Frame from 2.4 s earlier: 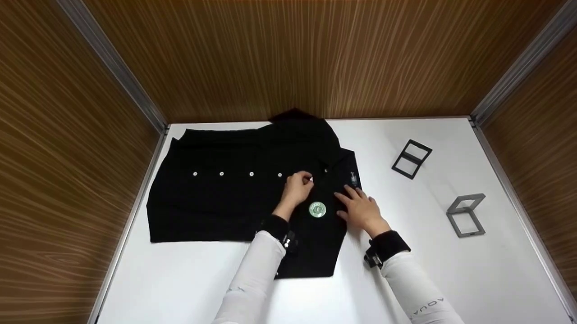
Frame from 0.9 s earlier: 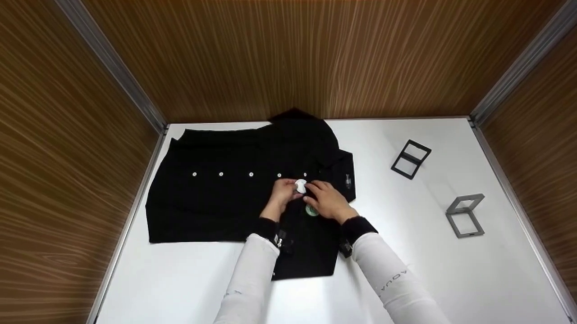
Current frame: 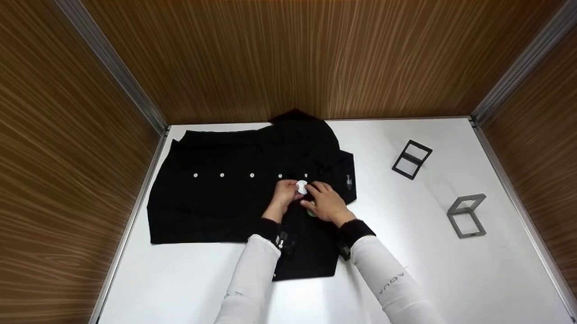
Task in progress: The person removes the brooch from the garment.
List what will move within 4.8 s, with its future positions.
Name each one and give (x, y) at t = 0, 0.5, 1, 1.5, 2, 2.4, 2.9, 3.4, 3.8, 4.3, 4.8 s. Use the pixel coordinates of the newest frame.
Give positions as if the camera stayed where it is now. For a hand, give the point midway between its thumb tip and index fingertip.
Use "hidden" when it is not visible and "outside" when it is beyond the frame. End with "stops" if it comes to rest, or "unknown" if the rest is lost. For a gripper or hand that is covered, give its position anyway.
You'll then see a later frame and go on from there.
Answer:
left hand: (305, 183) (305, 183) (306, 184) (306, 183) (306, 183) (305, 183) (308, 181) (295, 185) (292, 184) (293, 181) (296, 178)
right hand: (309, 192) (309, 192) (312, 191) (317, 189) (317, 189) (316, 189) (317, 189) (320, 189) stops

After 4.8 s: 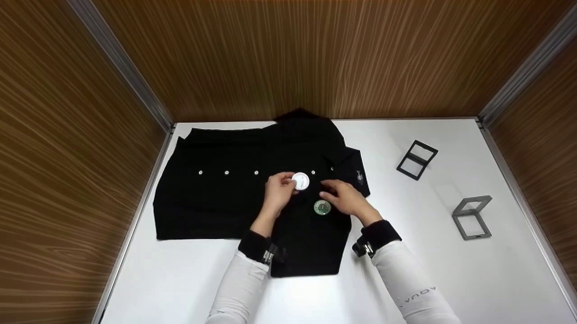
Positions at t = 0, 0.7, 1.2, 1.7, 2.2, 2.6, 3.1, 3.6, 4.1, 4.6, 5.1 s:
red and white round brooch: (300, 181) (307, 182) (310, 183) (312, 185) (314, 185) (314, 186) (315, 187) (314, 187) (311, 187) (316, 186) (318, 187)
left hand: (301, 177) (308, 178) (310, 178) (312, 179) (312, 181) (314, 181) (314, 182) (314, 183) (311, 179) (314, 181) (318, 182)

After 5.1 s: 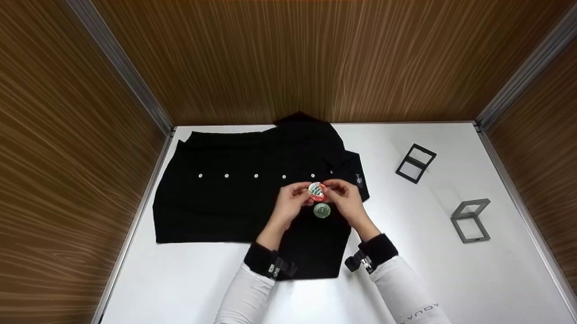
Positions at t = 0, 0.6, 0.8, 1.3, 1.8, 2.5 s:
red and white round brooch: (317, 191) (323, 195) (332, 194) (354, 189) (371, 187) (409, 176)
left hand: (318, 186) (318, 192) (312, 190) (297, 198) (289, 203) (288, 203)
right hand: (328, 185) (333, 191) (342, 190) (363, 186) (381, 183) (417, 172)

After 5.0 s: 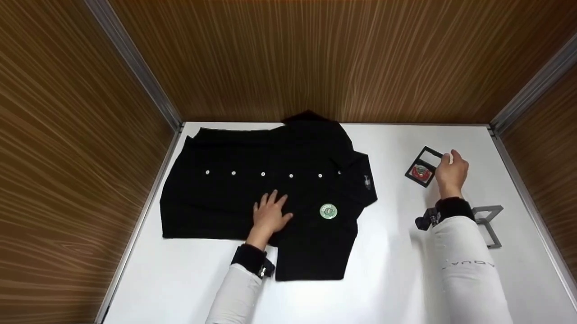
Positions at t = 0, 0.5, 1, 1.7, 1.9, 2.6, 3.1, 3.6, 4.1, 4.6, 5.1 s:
black hinged display case: (426, 167) (425, 167) (419, 171) stops
right hand: (456, 151) (446, 154) (442, 160) (431, 169) (427, 173) (424, 173) (423, 174) (422, 175) (424, 172) (429, 171) (428, 165)

